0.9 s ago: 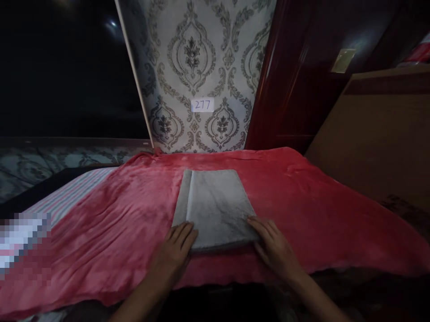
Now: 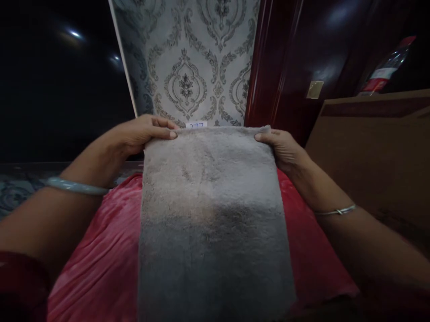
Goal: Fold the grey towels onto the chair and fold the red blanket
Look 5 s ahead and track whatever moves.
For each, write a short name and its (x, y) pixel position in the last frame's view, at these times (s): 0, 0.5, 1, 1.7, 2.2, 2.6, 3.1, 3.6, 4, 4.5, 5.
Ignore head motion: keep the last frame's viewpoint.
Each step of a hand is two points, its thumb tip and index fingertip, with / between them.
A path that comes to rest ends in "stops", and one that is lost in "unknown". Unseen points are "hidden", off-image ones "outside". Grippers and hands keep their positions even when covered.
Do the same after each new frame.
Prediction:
left hand: (176, 138)/(179, 132) (188, 193)/(188, 192) (187, 195)/(183, 184) (224, 261)/(235, 230) (231, 290)/(247, 257) (210, 245)/(214, 228) (206, 248)/(203, 225) (199, 212)/(197, 200) (198, 214)/(197, 202) (200, 213)/(198, 202) (200, 231)/(198, 216)
right hand: (253, 139)/(253, 137) (234, 191)/(231, 194) (233, 196)/(231, 188) (207, 204)/(201, 197) (207, 203)/(201, 197) (201, 225)/(198, 209) (240, 220)/(240, 207) (203, 206)/(199, 196) (230, 192)/(230, 186) (231, 235)/(233, 217) (217, 244)/(213, 224)

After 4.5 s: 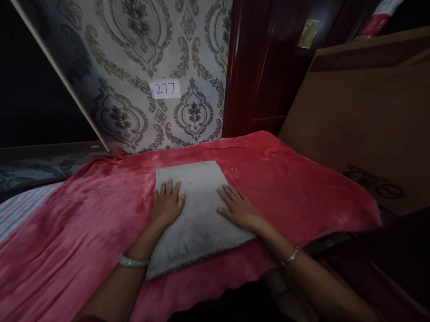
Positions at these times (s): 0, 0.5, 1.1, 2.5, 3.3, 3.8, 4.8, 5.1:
left hand: (181, 196)/(178, 184) (182, 217)/(178, 200) (184, 243)/(182, 220) (179, 247)/(182, 223) (188, 258)/(189, 237) (185, 251)/(191, 240) (170, 252)/(167, 227) (172, 246)/(174, 229)
right hand: (216, 213)/(217, 194) (203, 228)/(197, 206) (246, 222)/(245, 204) (175, 191)/(171, 181) (159, 214)/(145, 206) (160, 182)/(159, 176) (175, 271)/(160, 241) (204, 233)/(199, 213)

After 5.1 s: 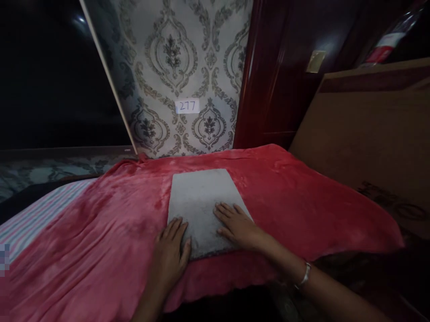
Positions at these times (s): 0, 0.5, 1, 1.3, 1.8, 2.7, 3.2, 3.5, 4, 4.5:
left hand: (186, 238)/(188, 224) (194, 229)/(196, 211) (193, 229)/(195, 211) (193, 230)/(194, 212) (204, 204)/(200, 191) (206, 205)/(202, 190) (211, 222)/(211, 204) (204, 225)/(203, 210) (165, 229)/(166, 220) (166, 233)/(167, 222)
right hand: (215, 230)/(210, 213) (222, 218)/(222, 201) (210, 208)/(206, 193) (232, 188)/(234, 178) (207, 184)/(205, 176) (220, 202)/(218, 189) (216, 229)/(216, 209) (237, 221)/(238, 204) (256, 222)/(251, 216) (229, 229)/(224, 223)

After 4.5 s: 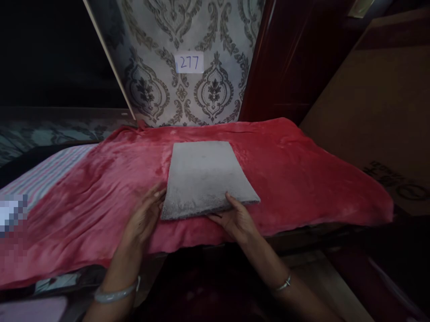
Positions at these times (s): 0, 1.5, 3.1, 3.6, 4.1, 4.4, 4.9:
grey towel: (206, 175) (204, 178) (201, 171) (235, 149) (411, 173) hidden hidden
right hand: (224, 195)/(219, 190) (235, 163)/(235, 159) (234, 166)/(231, 151) (253, 160)/(252, 137) unknown

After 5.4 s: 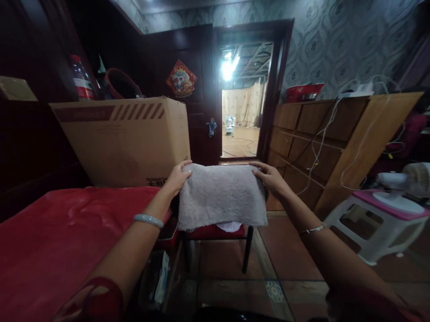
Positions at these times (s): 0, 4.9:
red blanket: (57, 246) outside

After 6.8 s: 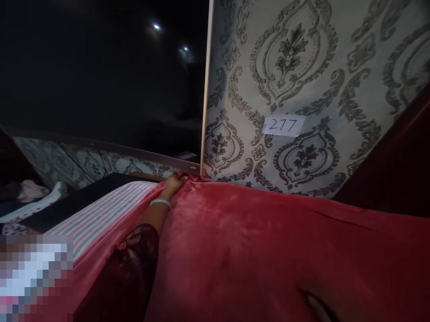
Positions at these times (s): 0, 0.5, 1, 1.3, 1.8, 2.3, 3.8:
red blanket: (269, 255) (261, 253) (259, 256) (266, 261) (283, 285) outside (323, 288)
left hand: (186, 178)/(180, 177) (179, 176)/(174, 178) (162, 187)/(158, 189) (154, 188)/(151, 192) (123, 229)/(118, 233) (96, 264)/(84, 268) unknown

